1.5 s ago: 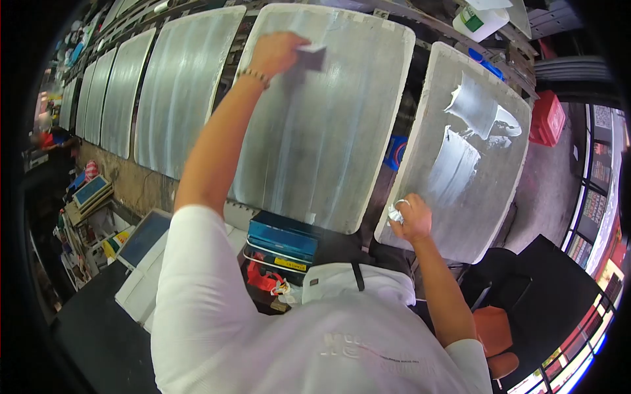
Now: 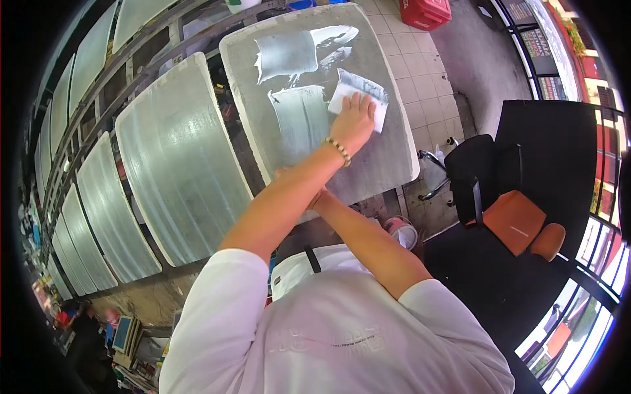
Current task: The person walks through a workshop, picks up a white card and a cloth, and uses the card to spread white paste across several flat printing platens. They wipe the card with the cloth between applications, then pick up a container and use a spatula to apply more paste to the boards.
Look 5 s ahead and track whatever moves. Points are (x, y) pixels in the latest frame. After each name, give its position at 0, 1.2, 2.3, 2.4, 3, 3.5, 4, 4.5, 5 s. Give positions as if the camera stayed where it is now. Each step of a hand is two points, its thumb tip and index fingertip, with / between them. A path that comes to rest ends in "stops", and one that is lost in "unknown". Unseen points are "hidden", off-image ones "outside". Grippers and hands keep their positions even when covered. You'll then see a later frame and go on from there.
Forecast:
white spreader card: (359, 102) (189, 213) (241, 235) (244, 259) (201, 252) (235, 270) (213, 257) (318, 182) (381, 161)
crumpled white cloth: hidden (282, 194) (280, 195) (280, 194) (280, 194) (281, 193) (308, 204) (380, 156) (417, 134)
left hand: (368, 114)/(370, 99) (191, 223)/(191, 204) (245, 242)/(245, 222) (245, 263)/(246, 244) (202, 259)/(202, 243) (240, 277)/(240, 263) (214, 265)/(205, 254) (331, 194)/(319, 163) (380, 157)/(366, 136)
right hand: (276, 195)/(274, 178) (281, 198)/(280, 186) (280, 196)/(277, 187) (281, 196)/(278, 187) (279, 195)/(276, 187) (279, 195)/(276, 187) (307, 200)/(305, 191) (399, 152)/(360, 119) (417, 133)/(413, 121)

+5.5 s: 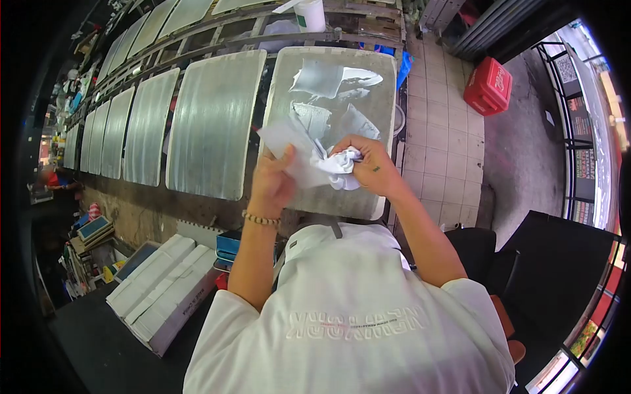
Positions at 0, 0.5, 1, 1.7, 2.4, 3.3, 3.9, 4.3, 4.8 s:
white spreader card: (294, 153) (286, 149) (282, 140) (279, 108) (295, 134) (311, 149) (310, 60) (307, 68) (279, 170)
crumpled white cloth: (339, 165) (320, 150) (319, 149) (349, 190) (396, 110) (386, 64) (417, 122) (409, 182) (395, 182)
left hand: (294, 145)/(297, 132) (284, 139)/(285, 126) (278, 126)/(281, 118) (277, 104)/(277, 95) (292, 138)/(303, 129) (311, 158)/(323, 146) (301, 66)/(310, 60) (294, 70)/(305, 66) (280, 177)/(289, 165)
right hand: (339, 158)/(331, 144) (320, 143)/(313, 130) (317, 145)/(310, 134) (355, 190)/(350, 178) (405, 109)/(401, 99) (391, 60)/(386, 54) (423, 118)/(422, 111) (414, 180)/(413, 168) (397, 178)/(396, 169)

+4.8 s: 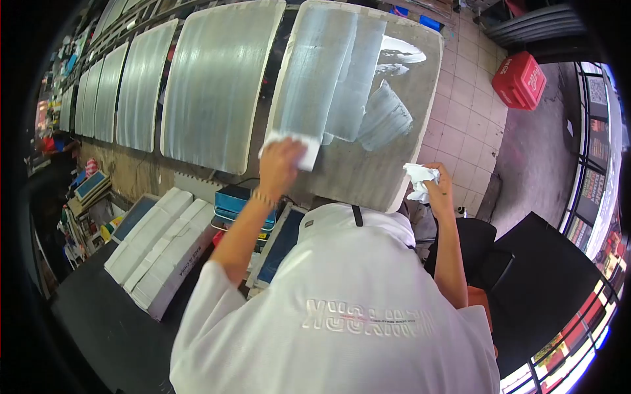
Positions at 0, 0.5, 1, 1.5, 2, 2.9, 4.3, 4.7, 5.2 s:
white spreader card: (292, 149) (360, 15) (319, 164) (400, 28) (360, 192) (393, 157) outside outside (379, 38)
crumpled white cloth: (420, 180) (413, 196) (421, 164) (448, 162) (449, 159) (456, 170) (498, 155) (494, 134) (479, 162)
left hand: (292, 156)/(305, 144) (348, 20)/(360, 16) (320, 163)/(331, 155) (387, 28)/(397, 24) (354, 191)/(369, 180) (389, 167)/(401, 157) outside outside (367, 35)/(376, 30)
right hand: (423, 177)/(424, 166) (418, 196)/(419, 185) (423, 163)/(425, 152) (449, 158)/(450, 150) (449, 157)/(449, 148) (455, 169)/(455, 160) (499, 156)/(500, 150) (495, 134)/(496, 126) (480, 158)/(479, 152)

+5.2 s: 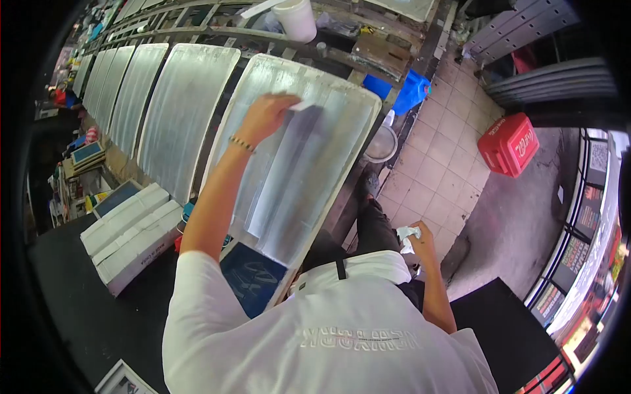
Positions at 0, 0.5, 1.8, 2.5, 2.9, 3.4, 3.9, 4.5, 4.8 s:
white spreader card: (301, 104) (259, 213) (218, 249) (238, 223) (355, 58) (407, 8) (302, 80) (239, 229) (286, 178)
crumpled white cloth: (407, 237) (368, 256) (345, 251) (363, 264) (402, 254) (433, 250) (434, 233) (399, 262) (387, 269)
left hand: (287, 102)/(299, 96) (257, 219)/(267, 211) (216, 252)/(226, 243) (230, 228)/(242, 219) (339, 61)/(352, 51) (405, 14)/(416, 7) (289, 74)/(307, 69) (236, 235)/(247, 223) (272, 181)/(286, 172)
right hand: (410, 233)/(411, 227) (371, 255)/(373, 247) (347, 248)/(347, 241) (366, 264)/(369, 256) (406, 253)/(409, 244) (438, 251)/(441, 244) (435, 229)/(437, 223) (401, 257)/(404, 252) (390, 266)/(394, 259)

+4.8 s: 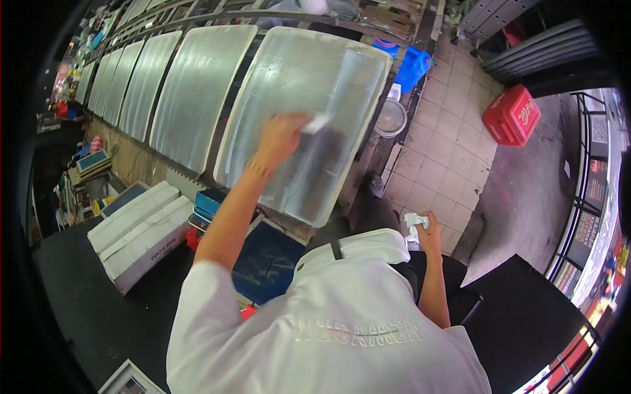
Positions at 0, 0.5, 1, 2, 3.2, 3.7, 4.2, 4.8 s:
white spreader card: (311, 122) (347, 106) (291, 181) (265, 164) (242, 182) (249, 162) (290, 75) (266, 177)
crumpled white cloth: (415, 226) (432, 203) (416, 193) (416, 188) (382, 205) (390, 214) (399, 226) (393, 201)
left hand: (297, 125)/(311, 116) (336, 114)/(351, 104) (283, 189)/(297, 177) (254, 172)/(268, 158) (239, 193)/(248, 179) (245, 168)/(254, 156) (277, 78)/(286, 72) (256, 184)/(268, 172)
right hand: (418, 221)/(421, 214) (434, 200)/(436, 192) (419, 190)/(419, 182) (418, 184)/(417, 176) (384, 200)/(383, 194) (393, 210)/(395, 203) (402, 224)/(403, 216) (394, 197)/(394, 190)

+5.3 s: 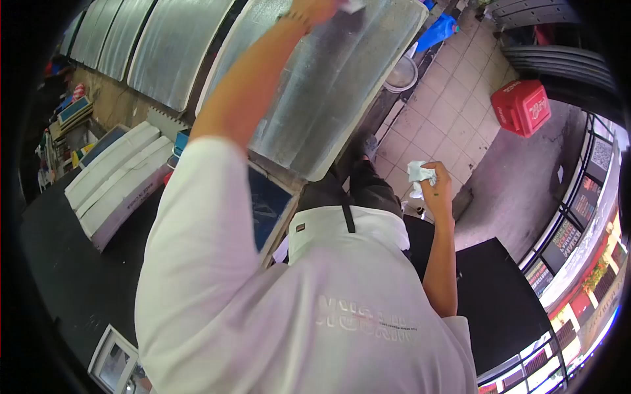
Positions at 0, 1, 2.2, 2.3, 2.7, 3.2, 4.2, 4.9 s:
white spreader card: (350, 6) (376, 33) (201, 161) (198, 160) (207, 166) (345, 68) outside hidden
crumpled white cloth: (420, 177) (441, 174) (440, 211) (441, 210) (443, 203) (498, 144) (546, 75) outside
left hand: (329, 4)/(339, 2) (357, 32)/(371, 27) (200, 170)/(198, 156) (196, 168)/(195, 154) (205, 179)/(203, 159) (331, 87)/(327, 68) outside unknown
right hand: (423, 174)/(424, 166) (444, 171)/(444, 163) (443, 203)/(445, 197) (444, 203)/(446, 196) (444, 198)/(448, 190) (438, 220)/(445, 214) (551, 62)/(541, 61) outside

